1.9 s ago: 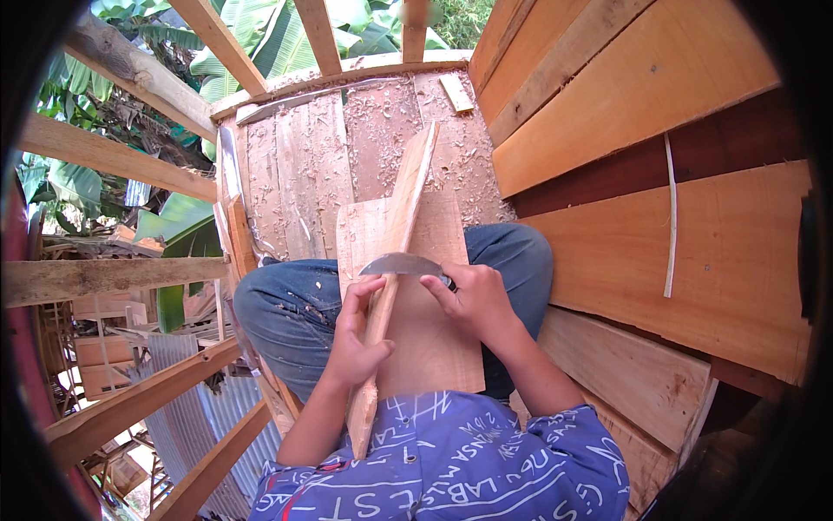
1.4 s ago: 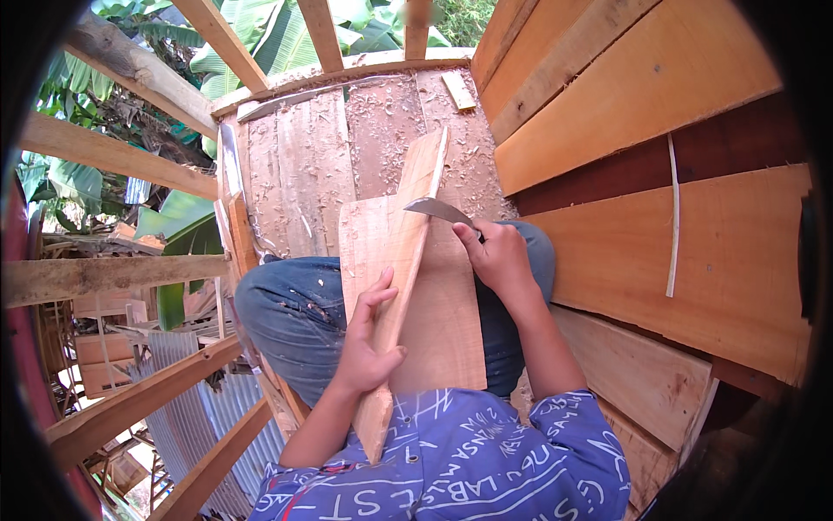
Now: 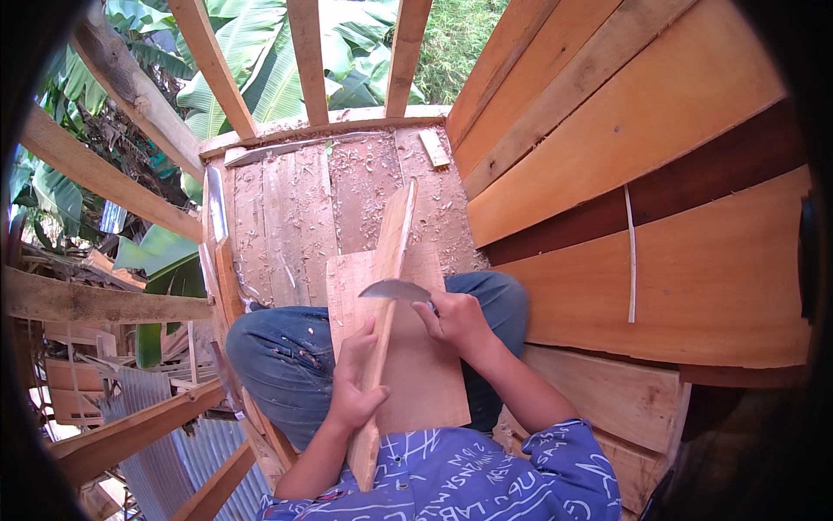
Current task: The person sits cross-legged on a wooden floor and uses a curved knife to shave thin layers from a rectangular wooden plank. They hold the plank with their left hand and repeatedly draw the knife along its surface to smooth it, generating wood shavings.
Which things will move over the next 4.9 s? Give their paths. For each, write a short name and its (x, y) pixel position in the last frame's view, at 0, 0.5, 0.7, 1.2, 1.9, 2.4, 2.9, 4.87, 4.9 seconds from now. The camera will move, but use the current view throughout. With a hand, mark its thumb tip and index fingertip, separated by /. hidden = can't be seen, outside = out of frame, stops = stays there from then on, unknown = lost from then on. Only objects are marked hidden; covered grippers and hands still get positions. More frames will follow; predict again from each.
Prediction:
curved knife: (406, 292) (401, 305) (418, 259) (410, 265) (397, 271) (394, 285) (400, 297) (418, 292) (417, 291)
right hand: (420, 292)/(433, 300) (413, 298)/(430, 307) (418, 279)/(436, 291) (409, 282)/(424, 289) (404, 281)/(419, 288) (401, 296)/(415, 299) (400, 308)/(407, 308) (422, 305)/(459, 307) (423, 303)/(462, 306)

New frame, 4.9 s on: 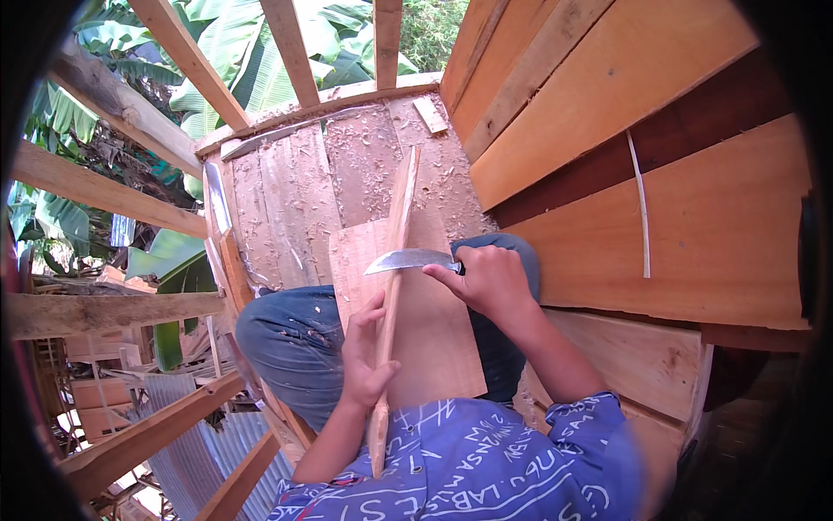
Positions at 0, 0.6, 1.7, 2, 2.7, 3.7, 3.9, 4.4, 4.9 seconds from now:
curved knife: (422, 259) (434, 256) (477, 186) (431, 250) (459, 196) (432, 237) (434, 232) (438, 244) (468, 205)
left hand: (400, 363)/(384, 309) (404, 364)/(393, 314) (410, 363)/(398, 317) (408, 363)/(395, 316) (407, 356)/(395, 312) (408, 355)/(394, 310) (412, 355)/(396, 311) (414, 357)/(400, 317) (416, 356)/(405, 315)
right hand: (427, 271)/(469, 271) (437, 268)/(482, 267) (479, 199)/(511, 224) (436, 254)/(470, 267) (462, 209)/(486, 231) (434, 248)/(465, 256) (443, 230)/(475, 239) (443, 253)/(477, 263) (472, 216)/(499, 241)

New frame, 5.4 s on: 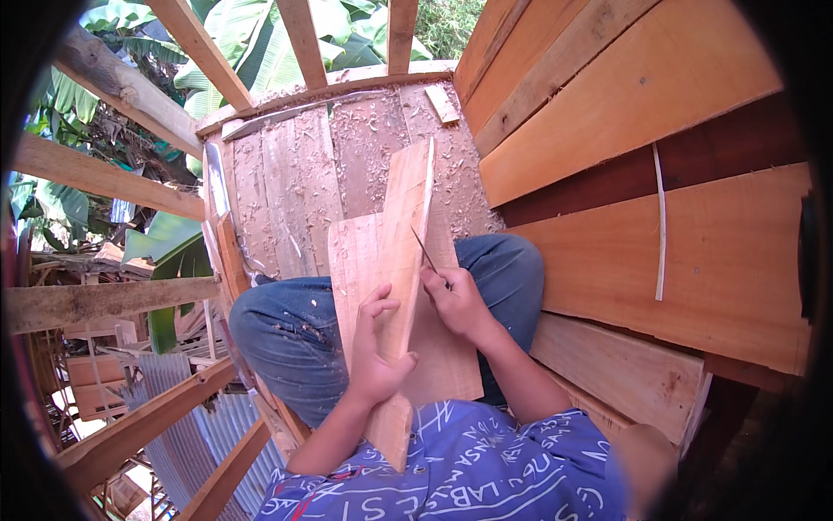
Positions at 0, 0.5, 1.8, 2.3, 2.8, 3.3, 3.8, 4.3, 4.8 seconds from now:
narrow wooden plank: (400, 284) (386, 284) (382, 281) (389, 283) (393, 279) (400, 287) (403, 286) (403, 285) (394, 283)
curved knife: (427, 255) (408, 269) (415, 240) (455, 186) (456, 219) (447, 229) (466, 184) (457, 195) (434, 229)
left hand: (411, 354)/(396, 307) (394, 349)/(382, 286) (392, 353)/(379, 284) (396, 354)/(390, 293) (398, 349)/(391, 291) (409, 349)/(403, 297) (411, 351)/(405, 295) (409, 352)/(402, 296) (407, 352)/(392, 291)
right hand: (418, 270)/(422, 293) (404, 280)/(414, 297) (411, 252)/(453, 250) (457, 195)/(478, 224) (453, 233)/(467, 246) (472, 235)/(481, 239) (482, 208)/(494, 211) (463, 216)/(475, 223) (450, 246)/(456, 247)

